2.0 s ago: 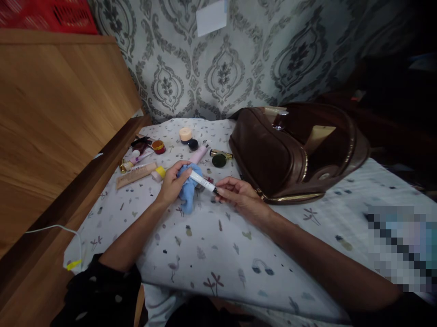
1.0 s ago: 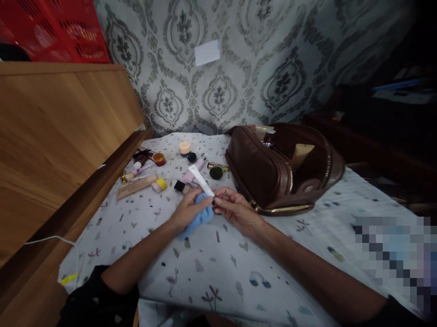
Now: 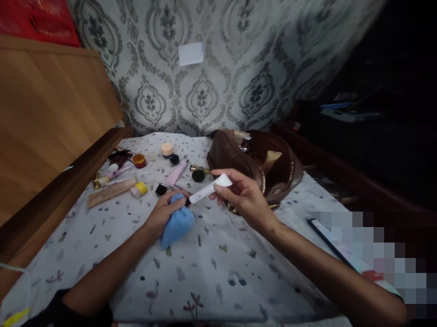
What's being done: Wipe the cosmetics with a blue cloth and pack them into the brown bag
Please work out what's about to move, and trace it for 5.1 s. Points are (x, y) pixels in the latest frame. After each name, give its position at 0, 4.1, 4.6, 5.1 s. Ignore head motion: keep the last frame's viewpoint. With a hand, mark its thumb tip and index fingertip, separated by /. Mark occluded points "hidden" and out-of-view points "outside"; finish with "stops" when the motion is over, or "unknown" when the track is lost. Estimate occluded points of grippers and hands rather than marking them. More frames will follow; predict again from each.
white tube with dark cap: (208, 190) (273, 172) stops
right hand: (213, 185)/(210, 175) (291, 164)/(281, 170) (288, 163)/(281, 174) unknown

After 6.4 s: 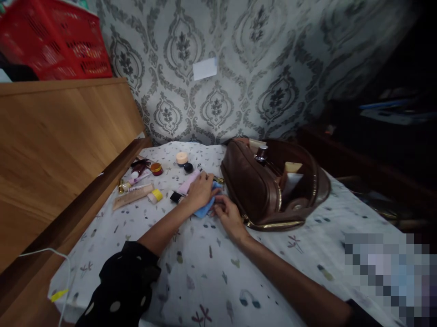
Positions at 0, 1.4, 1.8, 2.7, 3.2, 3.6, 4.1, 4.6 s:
blue cloth: (207, 203) (160, 179) (161, 177) (173, 176) (189, 212) (192, 207) (205, 202) (200, 202)
blue jar with peach lid: (182, 159) (182, 159) (182, 159) (183, 159) (203, 191) (208, 196) (209, 207) (205, 211)
left hand: (219, 187)/(214, 179) (162, 165)/(157, 163) (166, 164)/(160, 163) (189, 157)/(184, 154) (206, 181)/(206, 179) (204, 210)/(204, 189) (202, 201)/(209, 195) (199, 206)/(206, 199)
right hand: (213, 205)/(212, 200) (213, 198)/(211, 195) (210, 203)/(209, 199) (212, 203)/(208, 201) (212, 200)/(210, 189) (218, 196)/(212, 197) (210, 207)/(212, 202) (200, 220)/(205, 208)

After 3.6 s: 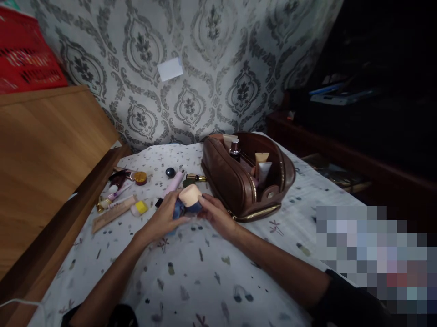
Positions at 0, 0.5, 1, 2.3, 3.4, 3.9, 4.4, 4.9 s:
blue cloth: (176, 214) (186, 207) (182, 209) (186, 219) (191, 214) (183, 226) (190, 230) (214, 242)
blue jar with peach lid: (190, 199) (191, 212) (187, 217) (193, 209) (193, 231) (185, 242) (205, 226) (234, 226)
left hand: (189, 215)/(186, 192) (182, 207)/(189, 200) (181, 213)/(188, 204) (195, 226)/(189, 197) (185, 224)/(196, 221) (179, 216)/(181, 223) (189, 204)/(194, 207) (222, 198)/(222, 203)
right hand: (198, 199)/(194, 200) (192, 212)/(195, 205) (183, 228)/(188, 213) (192, 215)/(196, 204) (182, 244)/(186, 228) (181, 261)/(181, 224) (195, 251)/(202, 209) (225, 248)/(236, 207)

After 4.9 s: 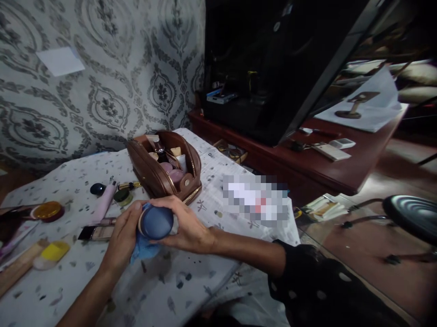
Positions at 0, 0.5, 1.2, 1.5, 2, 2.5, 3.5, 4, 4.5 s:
blue cloth: (143, 247) (158, 222) (174, 196) (174, 198) (168, 202) stops
blue jar with peach lid: (156, 223) (191, 161) (178, 173) (175, 173) (173, 178) hidden hidden hidden hidden
left hand: (142, 200)/(150, 204) (165, 191)/(173, 180) (166, 210)/(184, 189) (165, 210)/(184, 190) (157, 212)/(181, 194) (155, 210)/(176, 197) (156, 208)/(176, 198) (157, 211)/(174, 200) (160, 206)/(173, 200)
right hand: (148, 249)/(150, 205) (182, 178)/(194, 141) (178, 181)/(170, 173) (175, 182)/(166, 171) (176, 186)/(168, 180) (175, 188)/(174, 187) (178, 187)/(169, 181) (189, 171)/(186, 176) (196, 191)/(180, 188)

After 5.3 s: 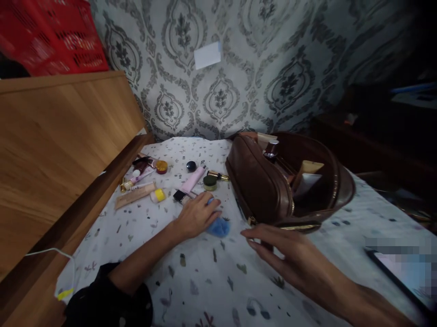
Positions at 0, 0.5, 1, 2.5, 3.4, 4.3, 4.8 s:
blue cloth: (218, 225) (196, 188) (188, 186) (208, 223) (210, 227) (212, 234) (209, 233)
small container with yellow cap: (158, 195) (158, 195) hidden (213, 206) (216, 211) (215, 205) (218, 215)
left hand: (218, 210)/(217, 204) (191, 171)/(197, 165) (186, 170)/(184, 162) (199, 203)/(205, 201) (213, 212)/(217, 210) (218, 215)/(215, 200) (215, 214)/(217, 212)
right hand: (252, 239)/(238, 238) (208, 220)/(208, 222) (210, 224)/(210, 224) (222, 223)/(213, 206) (217, 224)/(217, 210) (224, 218)/(224, 213) (217, 233)/(214, 209)

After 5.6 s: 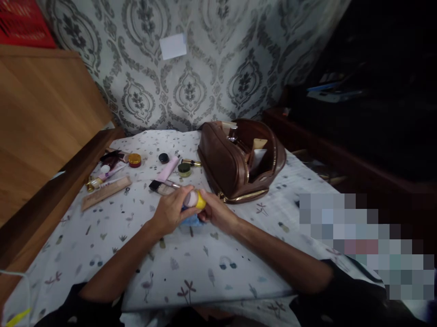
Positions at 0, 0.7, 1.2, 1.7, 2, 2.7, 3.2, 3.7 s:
blue cloth: (190, 219) (181, 221) (228, 206) hidden hidden hidden hidden hidden
small container with yellow cap: (195, 200) (191, 210) (254, 169) (260, 170) (261, 170) (259, 170) hidden hidden
left hand: (198, 207)/(194, 188) (185, 184)/(191, 194) (237, 180)/(241, 181) (236, 201)/(255, 189) (233, 202)/(256, 189) (235, 205)/(255, 189) (234, 207)/(255, 190) (235, 209)/(256, 191)
right hand: (200, 188)/(193, 203) (191, 223)/(188, 206) (255, 184)/(255, 156) unknown

